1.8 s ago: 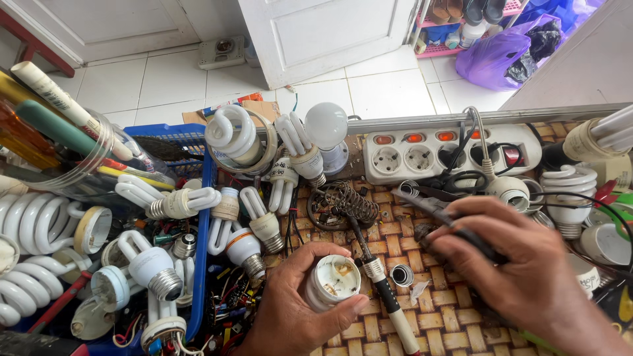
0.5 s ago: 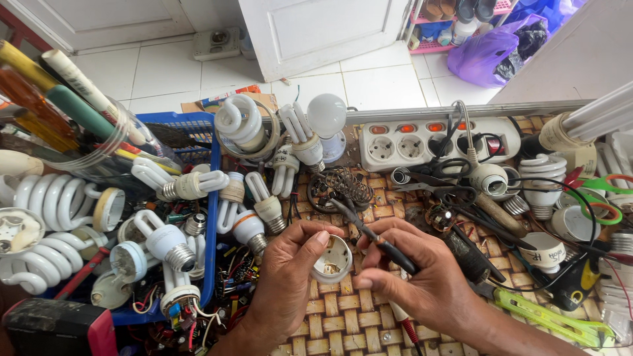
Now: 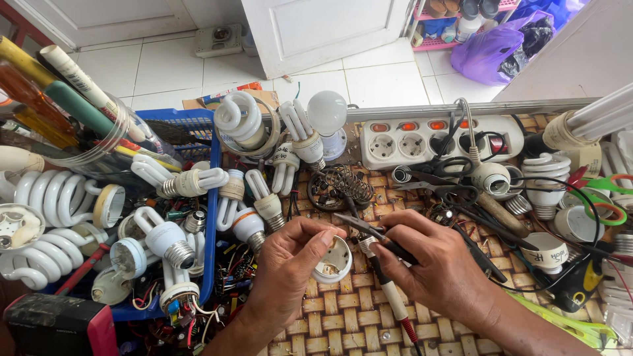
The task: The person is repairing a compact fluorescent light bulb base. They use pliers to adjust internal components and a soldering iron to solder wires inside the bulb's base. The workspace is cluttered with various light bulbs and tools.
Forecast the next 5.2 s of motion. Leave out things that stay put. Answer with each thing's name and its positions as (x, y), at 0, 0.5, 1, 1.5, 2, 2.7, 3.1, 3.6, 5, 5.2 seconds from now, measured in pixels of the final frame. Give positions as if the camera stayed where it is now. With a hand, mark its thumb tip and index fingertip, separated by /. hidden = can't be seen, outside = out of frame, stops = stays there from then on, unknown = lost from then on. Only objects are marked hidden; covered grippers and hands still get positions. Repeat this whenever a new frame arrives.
white spiral CFL bulb with open base: (331, 260) (332, 261) (332, 266) (326, 266) (325, 264) (324, 263) (325, 258) (332, 251) (344, 265) (344, 263)
left hand: (330, 233)/(336, 233) (331, 236)/(331, 238) (334, 240)/(331, 245) (329, 239)/(326, 239) (330, 240)/(326, 240) (330, 237)/(328, 235) (324, 230)/(332, 234) (327, 249)/(342, 221) (349, 250)/(346, 239) (346, 245)/(348, 237)
right hand: (379, 251)/(385, 248) (371, 253)/(379, 248) (368, 254)/(387, 257) (366, 250)/(387, 259) (367, 253)/(384, 256) (372, 241)/(397, 254) (375, 245)/(382, 243) (352, 274)/(371, 257) (360, 264)/(371, 262) (374, 254)/(386, 254)

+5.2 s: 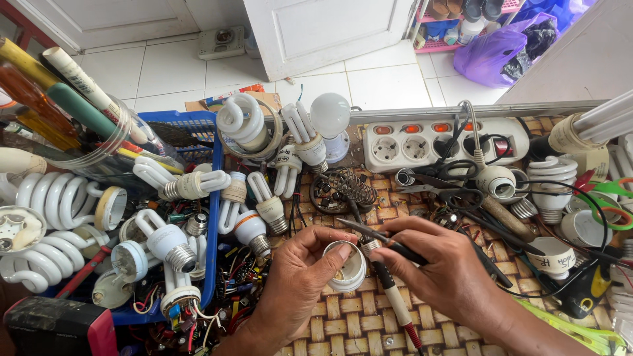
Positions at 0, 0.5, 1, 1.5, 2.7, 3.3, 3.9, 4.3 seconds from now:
white spiral CFL bulb with open base: (346, 267) (342, 267) (344, 274) (345, 276) (334, 280) (343, 295) (330, 262) (332, 265)
black-handled needle-nose pliers: (387, 241) (391, 242) (390, 245) (392, 250) (386, 252) (433, 203) (385, 247) (384, 250)
left hand: (348, 249)/(350, 241) (344, 245)/(350, 241) (349, 253)/(347, 250) (352, 256)/(352, 253) (344, 251)/(338, 255) (353, 265)/(346, 265) (331, 237)/(333, 238) (336, 241)/(335, 241)
right hand: (376, 259)/(389, 258) (387, 253)/(392, 245) (386, 258)/(392, 252) (384, 259)/(416, 263) (379, 259)/(398, 259) (408, 220)/(417, 245) (379, 256)/(384, 250) (375, 257)/(383, 253)

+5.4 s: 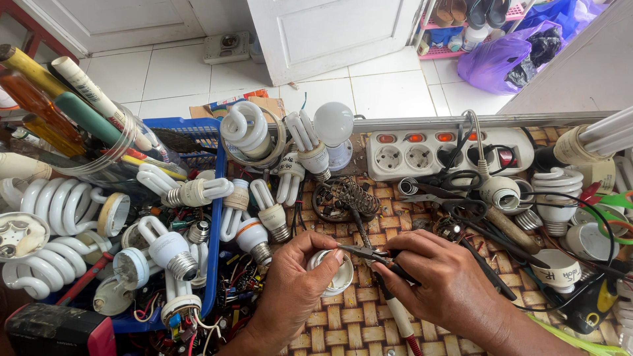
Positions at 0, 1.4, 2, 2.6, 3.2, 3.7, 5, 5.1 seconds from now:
white spiral CFL bulb with open base: (335, 275) (330, 276) (329, 275) (328, 272) (330, 279) (326, 283) (324, 289) (325, 289)
left hand: (340, 252)/(338, 250) (336, 250)/(331, 250) (334, 250)/(329, 250) (330, 246)/(329, 246) (334, 252)/(330, 250) (332, 251)/(329, 251) (332, 255)/(331, 257) (332, 256)/(330, 261)
right hand: (376, 267)/(402, 274) (373, 266)/(388, 269) (374, 258)/(391, 269) (369, 268)/(379, 263) (369, 273)/(392, 278) (370, 267)/(387, 270) (376, 263)/(384, 266) (376, 265)/(382, 266)

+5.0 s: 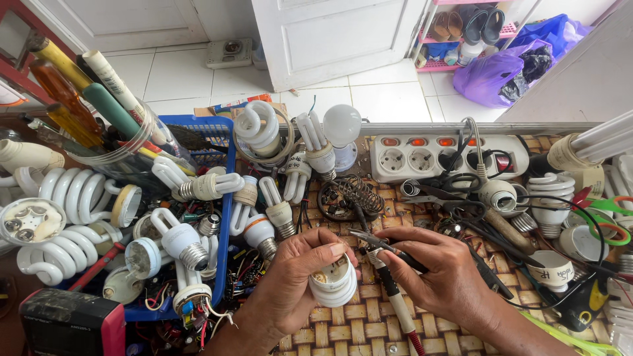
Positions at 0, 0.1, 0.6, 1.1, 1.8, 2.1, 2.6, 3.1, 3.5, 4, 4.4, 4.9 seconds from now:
white spiral CFL bulb with open base: (332, 280) (333, 280) (336, 285) (334, 281) (321, 254) (327, 256) (324, 258) (329, 263) (339, 275) (336, 280) (339, 289) (336, 292)
black-handled needle-nose pliers: (393, 251) (393, 253) (390, 258) (386, 255) (395, 251) (387, 253) (383, 252) (388, 255) (440, 219) (399, 254) (395, 259) (410, 248)
left hand: (341, 248)/(339, 250) (341, 248)/(339, 254) (346, 256)/(346, 260) (343, 252)/(342, 254) (332, 239)/(330, 238) (336, 242)/(334, 241) (337, 245)/(335, 245) (338, 248)/(337, 249) (349, 255)/(345, 257) (343, 250)/(341, 252) (348, 260)/(347, 262) (344, 261)/(344, 263)
right hand: (383, 255)/(390, 260) (383, 257)/(388, 260) (382, 265)/(395, 271) (379, 262)/(395, 268) (387, 256)/(387, 254) (379, 261)/(386, 261) (375, 256)/(398, 267) (379, 263)/(384, 276) (439, 218)/(424, 233) (390, 261)/(397, 271) (388, 266)/(401, 273) (404, 255)/(394, 258)

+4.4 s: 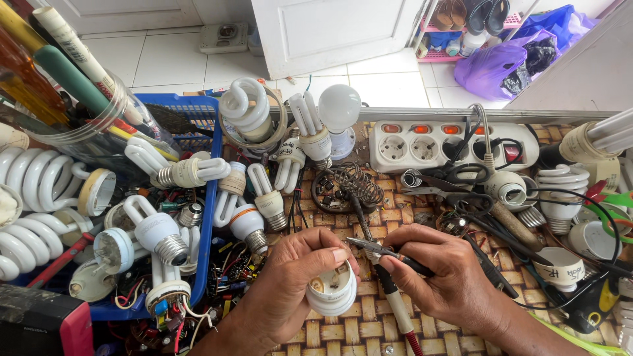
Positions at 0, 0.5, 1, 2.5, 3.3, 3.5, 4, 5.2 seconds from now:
black-handled needle-nose pliers: (394, 255) (411, 243) (399, 254) (395, 253) (392, 263) (391, 261) (390, 261) (401, 258)
right hand: (386, 262)/(400, 270) (404, 251)/(392, 253) (394, 262)/(383, 274) (390, 260)/(401, 270) (382, 270)/(392, 276) (381, 268)/(400, 275) (383, 266)/(392, 268) (395, 267)/(399, 269)

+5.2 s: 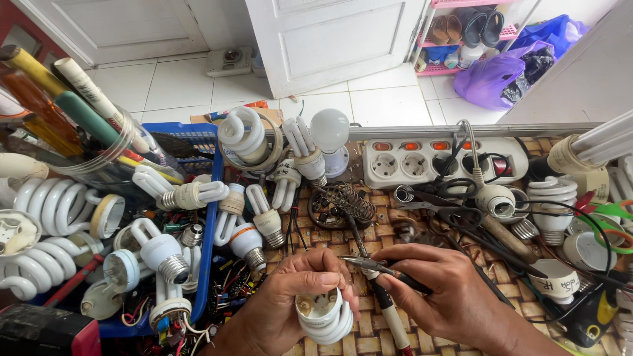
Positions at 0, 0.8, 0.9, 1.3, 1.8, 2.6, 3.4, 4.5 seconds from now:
white spiral CFL bulb with open base: (323, 312) (322, 315) (321, 314) (320, 304) (311, 272) (313, 279) (310, 269) (314, 276)
black-handled needle-nose pliers: (390, 272) (380, 276) (379, 275) (466, 185) (390, 264) (373, 274) (423, 233) (350, 340)
left hand: (337, 276)/(333, 283) (335, 282)/(331, 288) (335, 279)/(327, 284) (337, 273)/(331, 283) (322, 254)/(320, 259) (327, 261)/(323, 264) (325, 257)/(320, 257) (305, 233)/(324, 258)
right hand: (384, 282)/(389, 283) (374, 286)/(387, 289) (374, 286)/(384, 285) (447, 220)/(430, 243) (385, 274)/(389, 268) (366, 281)/(376, 278) (416, 236)/(437, 249) (397, 228)/(394, 214)

